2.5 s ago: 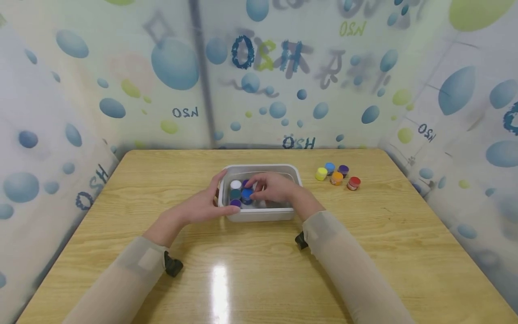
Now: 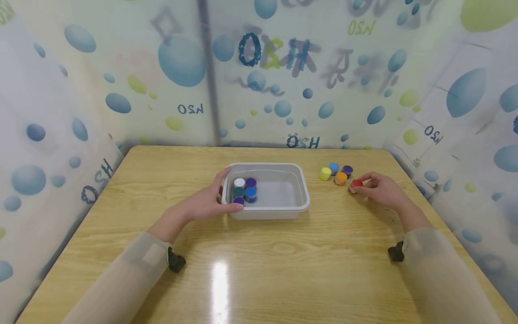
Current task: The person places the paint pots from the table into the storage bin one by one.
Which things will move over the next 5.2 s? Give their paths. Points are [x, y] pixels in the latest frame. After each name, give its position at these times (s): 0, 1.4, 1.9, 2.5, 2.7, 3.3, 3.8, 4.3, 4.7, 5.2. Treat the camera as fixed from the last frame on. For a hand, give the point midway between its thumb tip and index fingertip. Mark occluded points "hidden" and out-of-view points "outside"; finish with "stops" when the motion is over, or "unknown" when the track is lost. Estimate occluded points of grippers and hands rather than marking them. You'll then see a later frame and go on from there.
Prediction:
red paint pot: [356, 186] [267, 190] [252, 200] stops
right hand: [351, 186] [262, 192] [248, 201] [248, 201] [247, 202] [259, 186] [309, 183] [339, 184] [340, 178] [336, 177]

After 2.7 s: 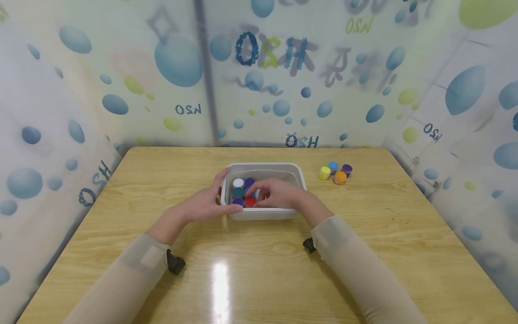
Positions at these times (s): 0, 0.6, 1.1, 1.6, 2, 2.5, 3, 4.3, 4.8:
orange paint pot: [340, 178] [340, 178] [340, 178] [340, 178] [340, 178] [339, 178] [339, 183] [283, 169] [264, 171]
right hand: [246, 202] [258, 186] [308, 183] [338, 183] [339, 177] [335, 177] [334, 184] [278, 171] [259, 173]

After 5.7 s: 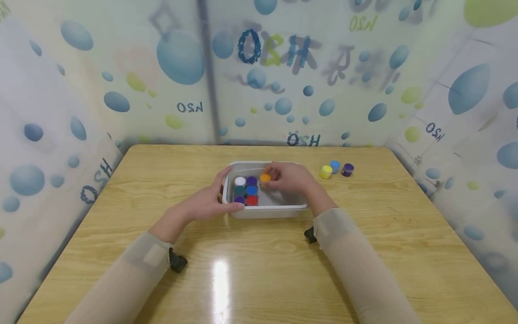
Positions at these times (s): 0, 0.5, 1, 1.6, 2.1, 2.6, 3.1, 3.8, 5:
purple paint pot: [347, 169] [347, 169] [347, 169] [347, 169] [347, 169] [347, 169] [347, 169] [348, 172] [308, 170]
right hand: [259, 182] [258, 185] [260, 183] [260, 178] [285, 162] [326, 175] [349, 169] [345, 172] [304, 172]

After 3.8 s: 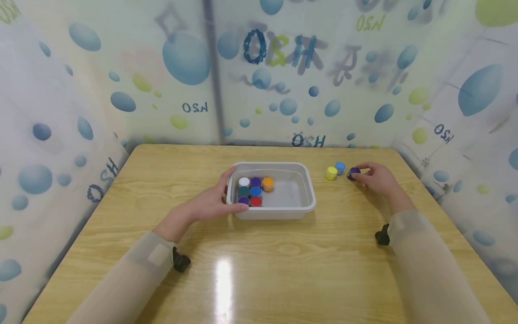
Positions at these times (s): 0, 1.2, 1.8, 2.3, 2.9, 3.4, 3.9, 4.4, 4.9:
purple paint pot: [354, 174] [313, 171] [277, 177] [269, 186] [269, 191] stops
right hand: [351, 173] [309, 173] [272, 179] [264, 188] [264, 192] [266, 193] [267, 179] [304, 172] [333, 171]

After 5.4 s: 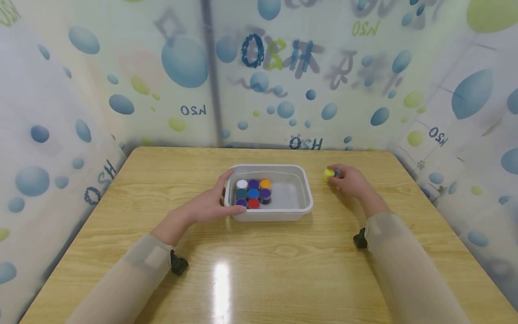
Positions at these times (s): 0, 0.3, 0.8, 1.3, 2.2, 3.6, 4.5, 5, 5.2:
yellow paint pot: [329, 175] [328, 178] [323, 168] [288, 179] [268, 193] [266, 204] stops
right hand: [324, 173] [323, 178] [318, 169] [283, 179] [263, 194] [261, 202] [310, 172] [334, 174] [336, 171]

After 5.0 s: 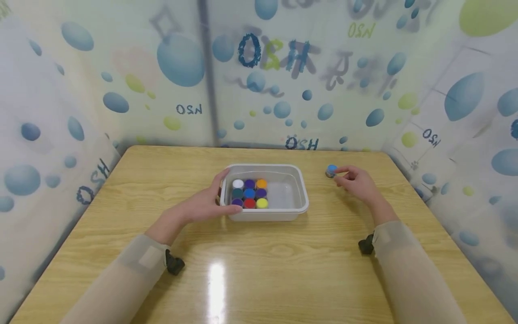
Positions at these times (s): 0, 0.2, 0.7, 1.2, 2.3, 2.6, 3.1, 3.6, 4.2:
light blue paint pot: [331, 170] [331, 170] [332, 170] [332, 176] [301, 167] [287, 173] [275, 178] [275, 184] [274, 185]
right hand: [330, 174] [332, 171] [327, 169] [327, 175] [296, 167] [283, 173] [270, 178] [270, 184] [267, 185]

